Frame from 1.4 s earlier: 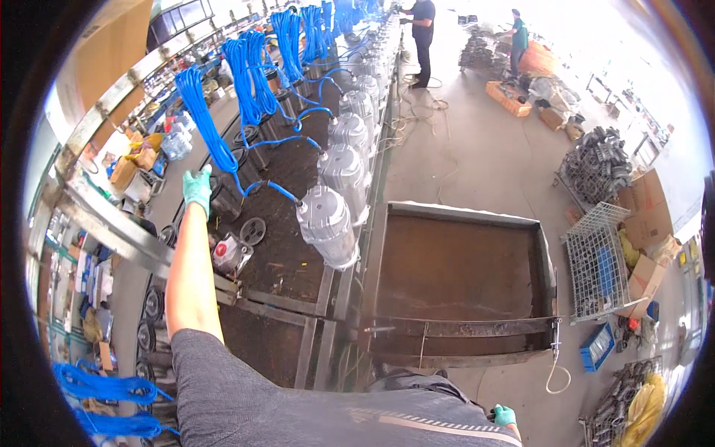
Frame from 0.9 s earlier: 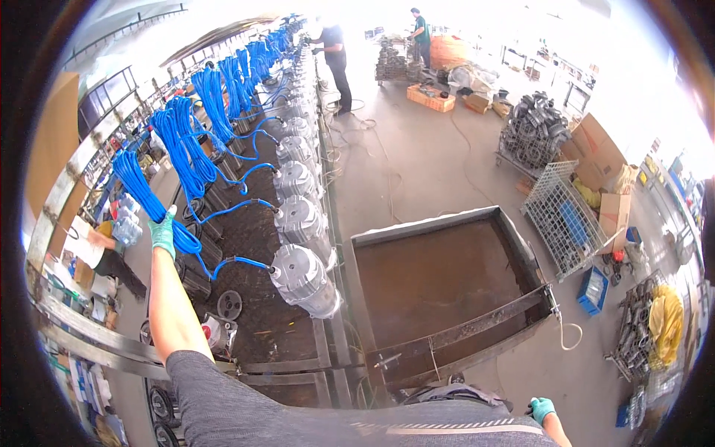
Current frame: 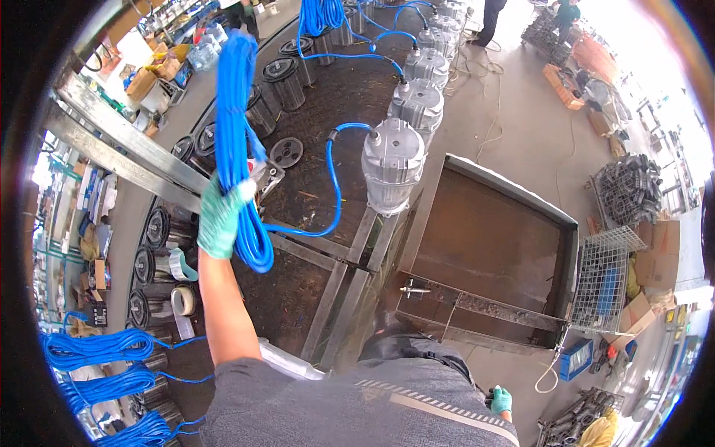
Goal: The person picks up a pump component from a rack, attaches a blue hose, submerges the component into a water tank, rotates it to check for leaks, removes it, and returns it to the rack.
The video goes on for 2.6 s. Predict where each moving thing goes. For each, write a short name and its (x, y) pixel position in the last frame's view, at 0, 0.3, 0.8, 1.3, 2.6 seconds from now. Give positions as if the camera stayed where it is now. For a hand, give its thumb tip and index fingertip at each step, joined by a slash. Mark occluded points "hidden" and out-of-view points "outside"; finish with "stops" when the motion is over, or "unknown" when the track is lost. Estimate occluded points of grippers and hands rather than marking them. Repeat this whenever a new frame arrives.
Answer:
silver submersible pump: (392, 165) (392, 165) (391, 163) (390, 203) (471, 314)
coiled blue cable: (236, 154) (293, 235) (298, 231) stops
left hand: (253, 180)/(249, 168) (295, 246)/(284, 239) (373, 142)/(365, 129) (346, 162)/(360, 196) (421, 286)/(426, 294)
right hand: (497, 385)/(490, 390) (498, 386)/(490, 391) (490, 388)/(484, 392) (488, 388)/(483, 393) (525, 321)/(524, 327)

